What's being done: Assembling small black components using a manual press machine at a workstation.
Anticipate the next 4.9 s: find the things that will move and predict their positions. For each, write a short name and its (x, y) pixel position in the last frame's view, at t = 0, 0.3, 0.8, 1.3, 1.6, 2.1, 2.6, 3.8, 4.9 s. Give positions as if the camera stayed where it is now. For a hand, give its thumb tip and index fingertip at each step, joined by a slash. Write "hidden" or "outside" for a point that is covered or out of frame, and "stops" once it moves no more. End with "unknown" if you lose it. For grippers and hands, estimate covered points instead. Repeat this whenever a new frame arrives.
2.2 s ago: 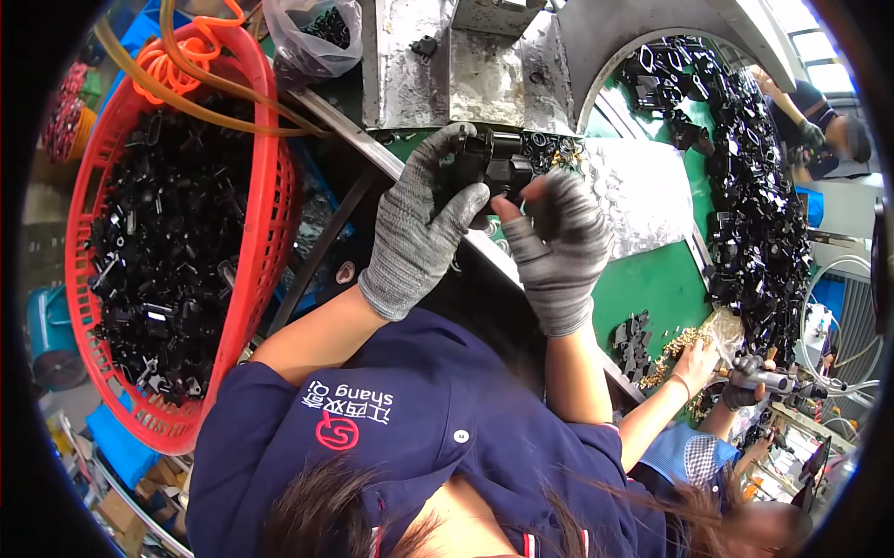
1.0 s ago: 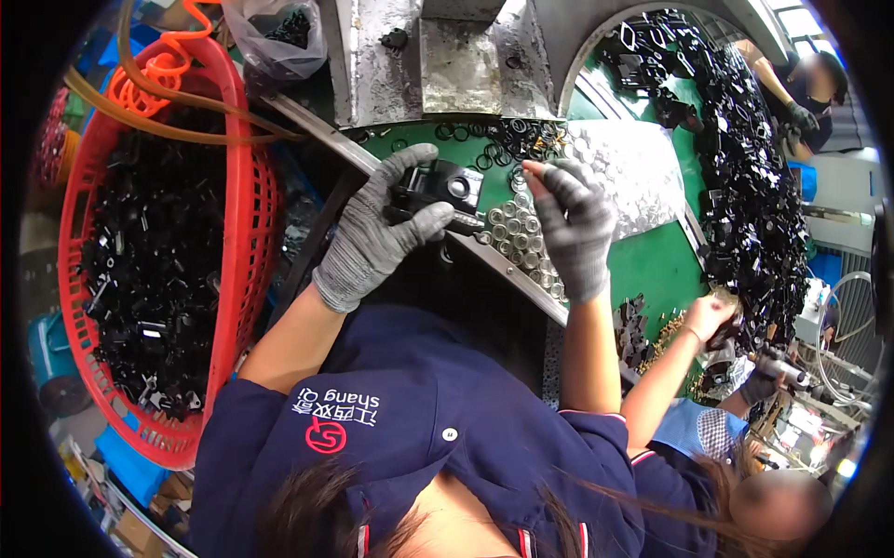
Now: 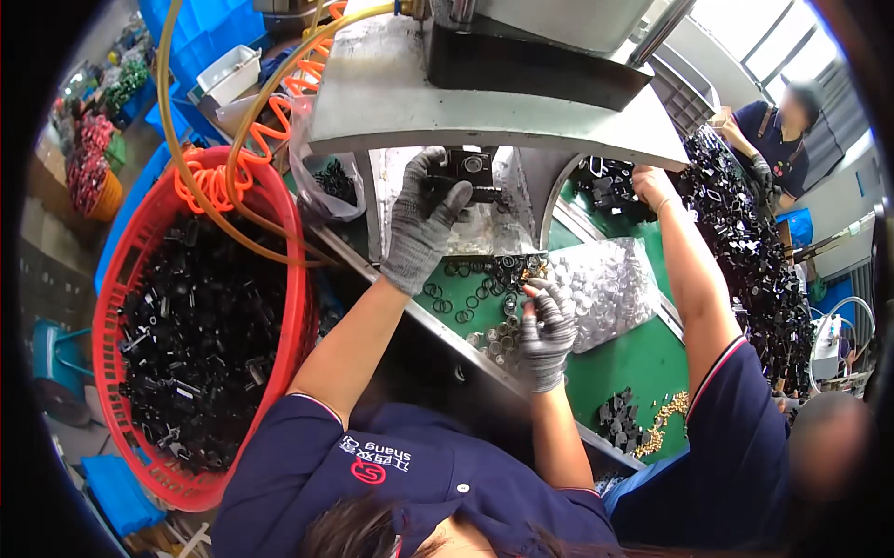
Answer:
black plastic housing: (462, 172) (463, 162) (462, 163) (462, 162) (489, 265) (582, 190) stops
black plastic housing: hidden hidden hidden hidden hidden hidden hidden (478, 362) (452, 377)
round silver metal cap: (472, 163) hidden hidden hidden (508, 249) hidden hidden hidden hidden
left hand: (470, 189)/(451, 158) (470, 165)/(454, 147) (468, 161)/(452, 146) (467, 168)/(452, 151) (495, 275)/(486, 225) (260, 368)/(245, 327) (256, 372)/(253, 351) (451, 353)/(463, 316) (462, 337)/(486, 324)
right hand: (529, 304)/(529, 288) (527, 302)/(525, 290) (526, 304)/(523, 293) (531, 299)/(527, 289) (523, 261)/(515, 236) (606, 241)/(601, 229) (477, 308)/(485, 294) (514, 316)/(510, 312) (458, 361)/(463, 350)

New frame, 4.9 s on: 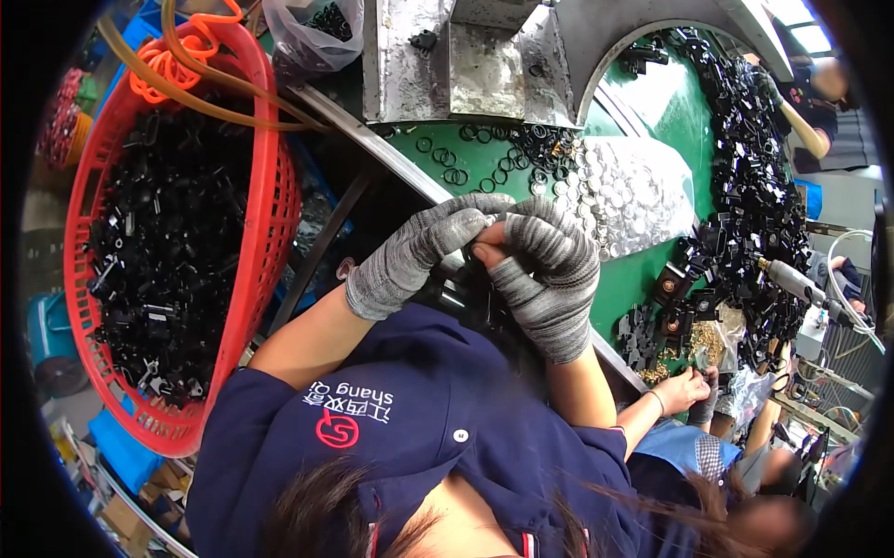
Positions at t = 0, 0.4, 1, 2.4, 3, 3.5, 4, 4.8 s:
black plastic housing: (468, 272) (456, 300) (465, 251) (476, 219) (470, 212) (489, 186) (496, 13) (494, 12)
round silver metal cap: hidden hidden hidden hidden hidden (516, 181) (508, 8) hidden
left hand: (481, 221)/(509, 207) (486, 248)/(513, 221) (467, 291)/(467, 203) (501, 253)/(482, 179) (478, 250)/(471, 170) (492, 215)/(488, 129) (505, 38)/outside (506, 14)/outside
right hand: (480, 253)/(489, 238) (477, 282)/(473, 241) (491, 238)/(496, 239) (513, 208)/(509, 199) (505, 205)/(497, 174) (516, 200)/(512, 153) (534, 179)/(531, 169) (533, 182)/(527, 174)

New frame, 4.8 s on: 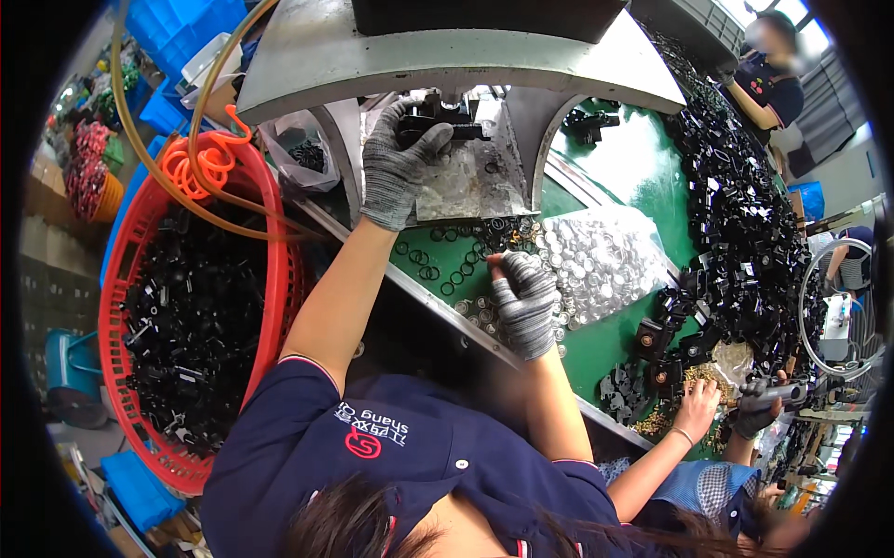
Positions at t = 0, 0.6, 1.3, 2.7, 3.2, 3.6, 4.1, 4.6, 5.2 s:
black plastic housing: (441, 126) (441, 122) (622, 169) hidden hidden hidden hidden hidden hidden
black plastic housing: hidden hidden hidden hidden hidden (427, 319) (448, 321) (434, 311) (443, 319)
left hand: (448, 127)/(428, 105) (447, 128)/(428, 106) (379, 326)/(373, 272) (231, 351)/(224, 330) (130, 328)/(130, 304) (385, 286)/(441, 288) (417, 298)/(443, 279) (420, 290)/(454, 298) (428, 296)/(461, 305)
right hand: (497, 268)/(492, 262) (498, 269)/(495, 260) (632, 184)/(620, 175) (499, 252)/(500, 247) (521, 244)/(520, 237) (515, 274)/(509, 267) (483, 304)/(483, 298) (453, 318)/(461, 310) (457, 331)/(466, 306)

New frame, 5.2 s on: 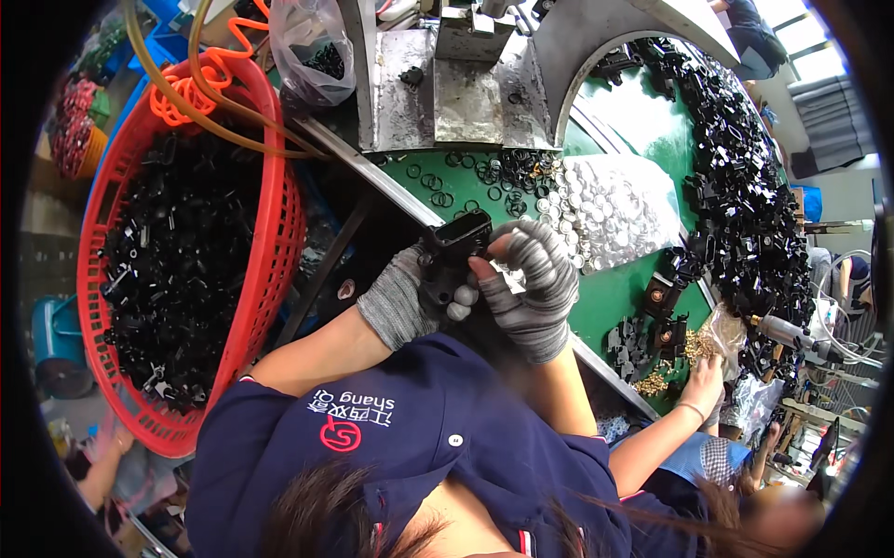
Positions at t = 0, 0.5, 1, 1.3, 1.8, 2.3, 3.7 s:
black plastic housing: (454, 252) (462, 268) (436, 239) (432, 246) (445, 255) (451, 229) (464, 46)
left hand: (438, 227)/(476, 238) (430, 275)/(438, 238) (443, 270)/(434, 218) (437, 271)/(432, 227) (454, 288)/(447, 237) (460, 265)/(452, 191) (473, 52)/(454, 25)
right hand: (476, 263)/(490, 235) (474, 279)/(476, 237) (545, 194)/(551, 177) (552, 181)/(558, 172) (553, 167)/(560, 177) (480, 235)/(472, 221) (531, 198)/(529, 186)

